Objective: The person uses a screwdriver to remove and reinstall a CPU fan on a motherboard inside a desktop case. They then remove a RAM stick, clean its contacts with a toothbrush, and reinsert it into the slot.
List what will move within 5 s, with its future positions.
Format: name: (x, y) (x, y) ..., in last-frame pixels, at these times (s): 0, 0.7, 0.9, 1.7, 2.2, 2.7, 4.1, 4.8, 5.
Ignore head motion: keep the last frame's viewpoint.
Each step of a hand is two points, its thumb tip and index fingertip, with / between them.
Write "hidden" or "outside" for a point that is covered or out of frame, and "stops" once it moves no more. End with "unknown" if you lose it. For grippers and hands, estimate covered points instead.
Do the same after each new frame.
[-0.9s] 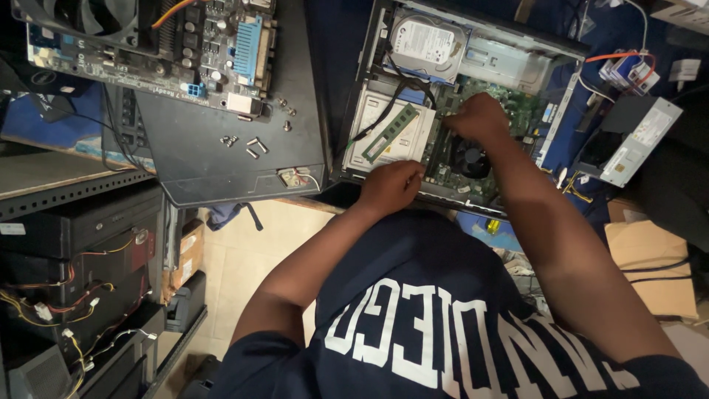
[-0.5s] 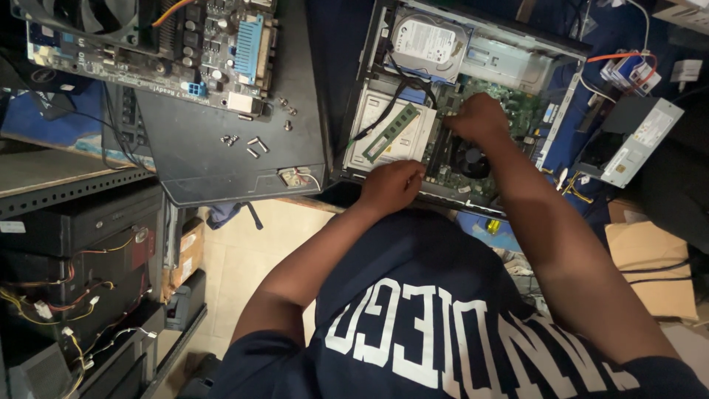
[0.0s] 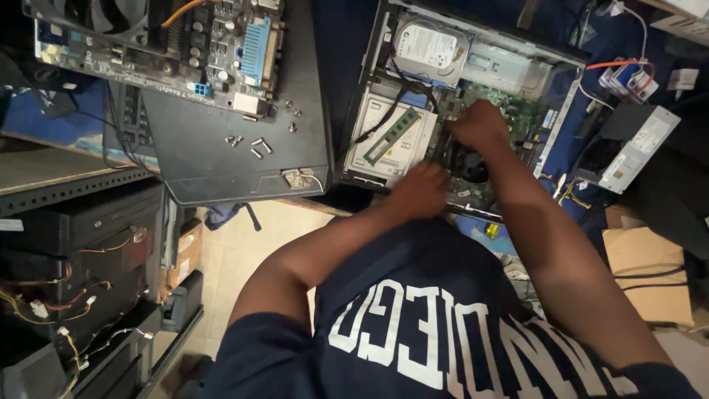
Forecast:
green RAM stick: (392, 136) (392, 136) (392, 136) (392, 136) (392, 136) (392, 136) (449, 163) (435, 191) (442, 198)
left hand: (444, 200)/(440, 192) (454, 199)/(446, 184) (456, 200)/(445, 185) (456, 199)/(445, 184) (454, 197)/(442, 189) (393, 182)/(398, 173) (421, 186)/(420, 183) (435, 194)/(430, 182) (439, 184)/(435, 175)
right hand: (440, 125)/(464, 124) (449, 124)/(464, 121) (447, 127)/(457, 124) (447, 133)/(458, 128) (448, 133)/(469, 122) (442, 165)/(453, 134) (460, 180)/(451, 174) (471, 196)/(492, 183) (450, 204)/(454, 184)

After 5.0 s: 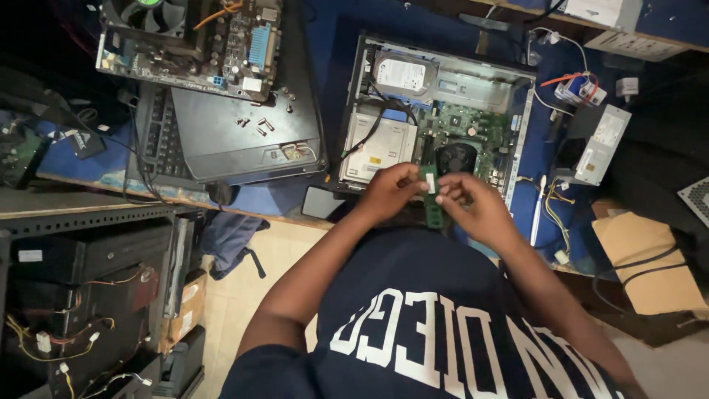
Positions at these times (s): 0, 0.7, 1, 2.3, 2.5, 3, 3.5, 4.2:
green RAM stick: (431, 196) (428, 156) (427, 160) (427, 161) (427, 161) (432, 159) (431, 158) (429, 164)
left hand: (427, 187)/(423, 181) (401, 153)/(397, 138) (404, 158)/(399, 146) (406, 161)/(401, 150) stops
right hand: (439, 202)/(440, 183) (434, 140)/(433, 128) (426, 144)/(433, 145) (431, 143)/(433, 142) (430, 144)/(433, 142) (436, 147)/(441, 141) (438, 145)/(435, 128) (428, 151)/(447, 137)

